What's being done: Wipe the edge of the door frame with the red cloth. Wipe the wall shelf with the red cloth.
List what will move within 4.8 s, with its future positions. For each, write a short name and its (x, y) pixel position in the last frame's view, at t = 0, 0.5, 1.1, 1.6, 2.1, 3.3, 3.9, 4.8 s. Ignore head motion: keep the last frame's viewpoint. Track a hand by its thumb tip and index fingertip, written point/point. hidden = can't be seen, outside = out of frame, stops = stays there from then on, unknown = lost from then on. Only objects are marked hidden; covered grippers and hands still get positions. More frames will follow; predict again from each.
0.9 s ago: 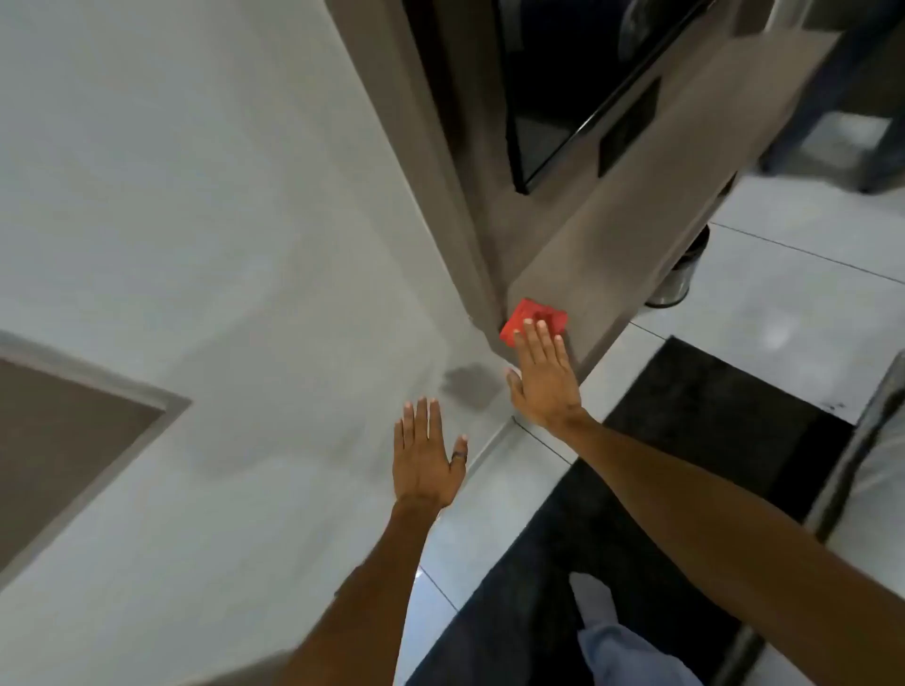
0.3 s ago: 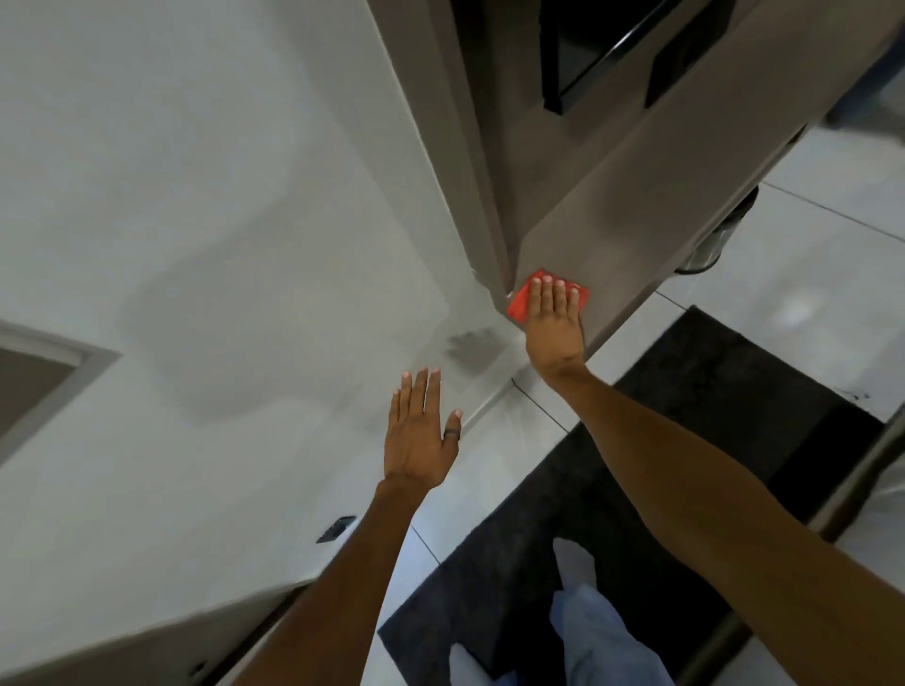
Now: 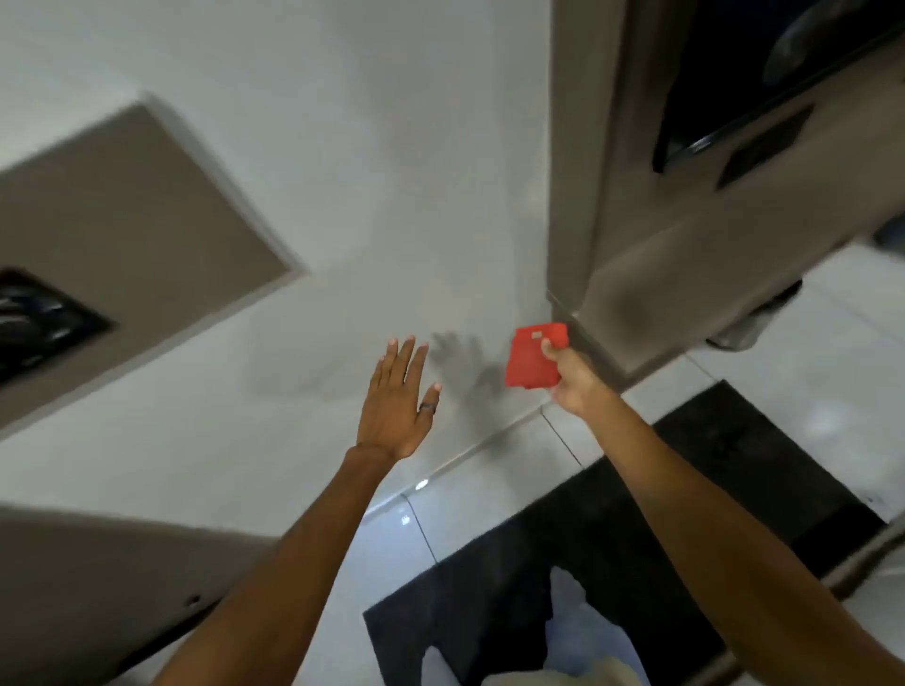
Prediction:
red folded cloth: (536, 355) outside outside outside outside outside outside (19, 312)
left hand: (424, 381)/(409, 341) outside outside outside outside outside outside outside
right hand: (527, 339)/(522, 334) (41, 295)/outside outside outside (13, 368)/outside outside outside (67, 333)/(2, 294)

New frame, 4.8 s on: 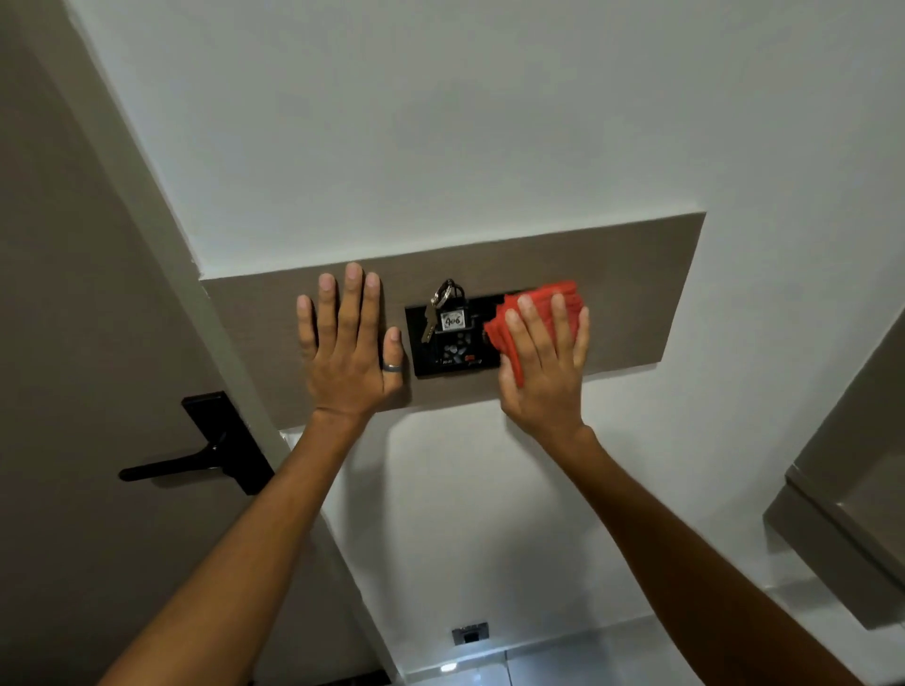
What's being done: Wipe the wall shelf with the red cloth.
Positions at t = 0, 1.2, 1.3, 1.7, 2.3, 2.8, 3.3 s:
red folded cloth: (534, 324) (458, 339) (452, 338) (466, 344) (521, 325) (644, 395) outside
left hand: (385, 325)/(356, 276) (382, 326)/(357, 279) (381, 324)/(355, 277) (382, 325)/(357, 277) (382, 323)/(357, 274) (565, 424)/(557, 386) (831, 501)/(791, 456)
right hand: (510, 352)/(522, 308) (412, 354)/(430, 309) (412, 360)/(426, 316) (436, 369)/(442, 329) (492, 350)/(495, 313) (636, 400)/(640, 369) outside

